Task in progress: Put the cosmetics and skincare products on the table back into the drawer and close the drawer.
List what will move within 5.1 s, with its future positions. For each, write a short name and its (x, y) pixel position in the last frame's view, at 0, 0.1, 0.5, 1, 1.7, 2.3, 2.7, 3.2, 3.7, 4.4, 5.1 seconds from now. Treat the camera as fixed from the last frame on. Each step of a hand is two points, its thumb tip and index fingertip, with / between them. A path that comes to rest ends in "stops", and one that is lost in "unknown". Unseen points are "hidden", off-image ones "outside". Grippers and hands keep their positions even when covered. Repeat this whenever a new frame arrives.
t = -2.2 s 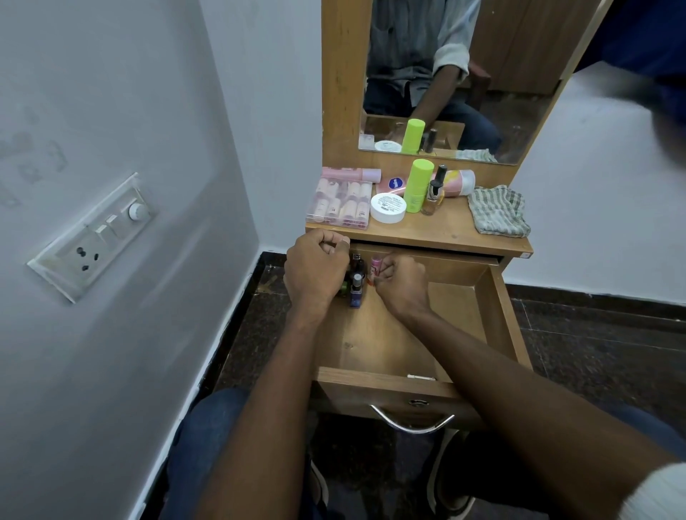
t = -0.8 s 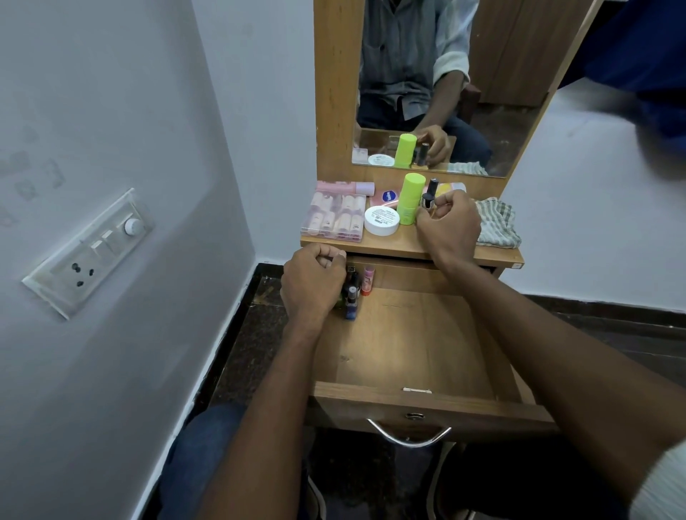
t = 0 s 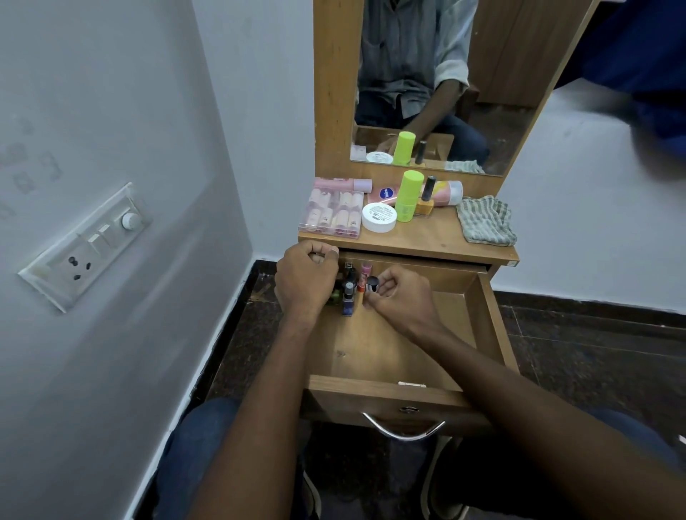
yellow nail polish with black cap: (427, 198) (427, 198) (427, 198) (427, 198) (428, 195) (396, 262) (338, 318) (322, 323) (325, 308) (332, 304) (332, 304)
left hand: (332, 245)/(334, 252) (333, 245)/(335, 253) (338, 247)/(340, 255) (339, 247)/(341, 254) (339, 247)/(340, 253) (335, 246)/(337, 252) (322, 245)/(323, 251) (321, 249)/(322, 255) (313, 238)/(321, 262) (311, 239)/(323, 262) (318, 244)/(323, 267)
right hand: (367, 296)/(374, 291) (365, 297)/(370, 293) (359, 295)/(366, 290) (413, 242)/(414, 242) (426, 204)/(430, 198) (398, 268)/(404, 263) (344, 327)/(349, 328) (332, 338)/(341, 342) (332, 319)/(338, 324) (331, 359)/(328, 317) (332, 334)/(342, 347)

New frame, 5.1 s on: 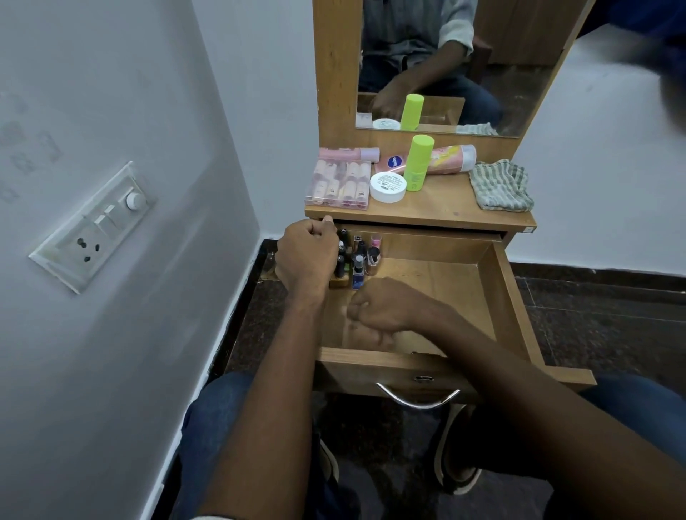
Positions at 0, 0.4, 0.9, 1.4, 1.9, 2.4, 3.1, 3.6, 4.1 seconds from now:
lime green bottle: (418, 163) (418, 163) (423, 163) (402, 260) (389, 252) stops
round white cream jar: (387, 187) (387, 187) (387, 187) (387, 187) (387, 187) (387, 187) (386, 187) (389, 265) (345, 330)
right hand: (343, 307)/(354, 320) (431, 183)/(439, 182) (418, 168)/(432, 166) (397, 269)/(411, 264) (388, 264)/(395, 265) (408, 264)/(408, 274) (381, 200)/(391, 184) (380, 283)/(400, 257) (349, 344)/(349, 323)

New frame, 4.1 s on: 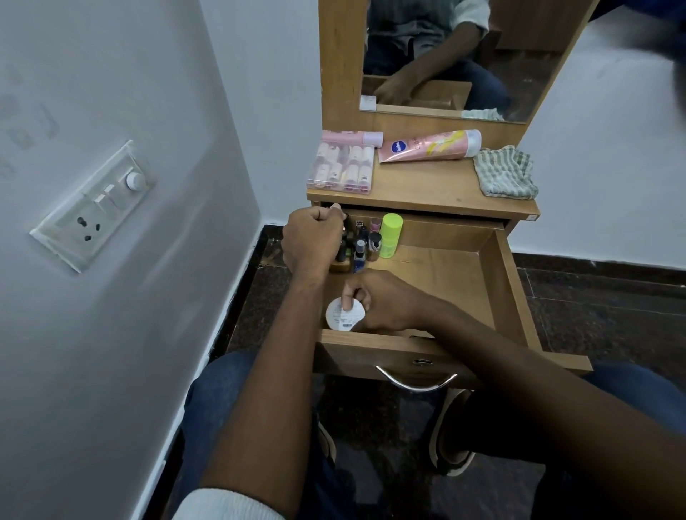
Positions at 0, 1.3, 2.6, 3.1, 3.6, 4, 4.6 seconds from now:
clear plastic box of pink press-on nails: (342, 168) (342, 168) (367, 176) (432, 267) (431, 307) (412, 313) (394, 310)
left hand: (336, 205)/(345, 223) (319, 192)/(303, 191) (347, 205)/(331, 176) (411, 248)/(406, 229) (414, 290)/(410, 280) (397, 284)/(392, 273) (400, 239)/(394, 249)
right hand: (349, 328)/(349, 307) (362, 191)/(365, 162) (387, 189)/(409, 164) (442, 224)/(439, 241) (438, 269)/(446, 286) (424, 289)/(427, 288) (401, 287)/(410, 284)

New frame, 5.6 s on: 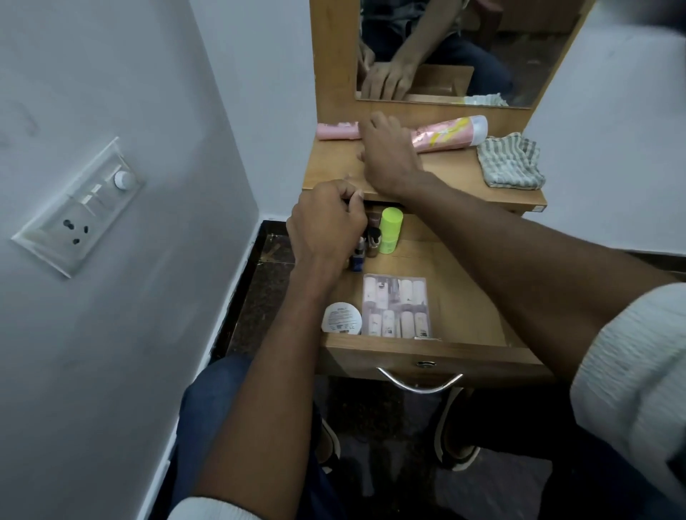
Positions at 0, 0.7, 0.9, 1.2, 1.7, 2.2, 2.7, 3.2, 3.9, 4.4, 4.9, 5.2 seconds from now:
pink bottle with lilac cap: (347, 131) (343, 146) (340, 141) (401, 183) (442, 256) (453, 287) (458, 271) (458, 316) stops
pink Vaseline lotion tube: (437, 136) (437, 136) (437, 136) (437, 136) (437, 136) (437, 136) (437, 136) (437, 136) (437, 136) (435, 137) (432, 145) (427, 152)
left hand: (356, 188)/(357, 202) (350, 190)/(352, 198) (342, 184)/(343, 186) (393, 196)/(375, 175) (431, 244)/(417, 246) (424, 262)/(426, 241) (429, 259)/(419, 257) (419, 270)/(419, 273) (421, 257)/(421, 264) (399, 210)/(386, 167) (392, 206)/(380, 170) (397, 210)/(394, 182)
right hand: (362, 150)/(362, 126) (358, 149)/(346, 130) (354, 152)/(345, 132) (404, 197)/(400, 179) (418, 259)/(417, 247) (436, 280)/(434, 249) (441, 259)/(453, 256) (439, 300)/(442, 281) (435, 275)/(441, 273) (420, 170)/(409, 140) (418, 167)/(408, 152) (441, 162)/(427, 135)

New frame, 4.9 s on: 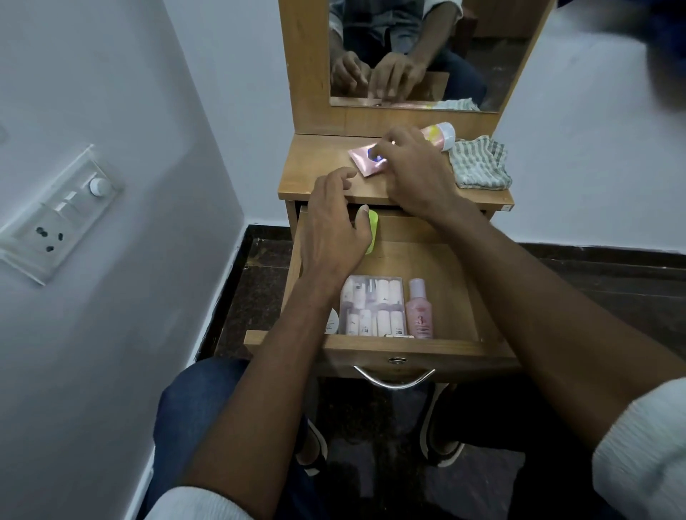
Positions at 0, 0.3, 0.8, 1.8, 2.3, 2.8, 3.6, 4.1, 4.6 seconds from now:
pink Vaseline lotion tube: (403, 148) (399, 155) (378, 203) (445, 287) (438, 284) (434, 277) (441, 258) hidden hidden
wooden drawer with metal handle: (392, 288) (392, 288) (392, 288) (392, 288) (392, 288) (392, 288) (396, 280) (395, 235) (393, 218)
left hand: (364, 208)/(351, 173) (369, 212)/(366, 184) (374, 198)/(373, 206) (424, 280)/(424, 238) (418, 300)/(422, 280) (413, 300)/(417, 275) (384, 259)/(383, 255) (379, 209)/(370, 171) (383, 231)/(371, 180)
right hand: (389, 169)/(380, 156) (413, 165)/(399, 139) (379, 231)/(391, 180) (433, 267)/(438, 261) (441, 267)/(451, 271) (430, 280)/(441, 280) (419, 275)/(422, 274) (415, 207)/(419, 192) (399, 191)/(409, 183)

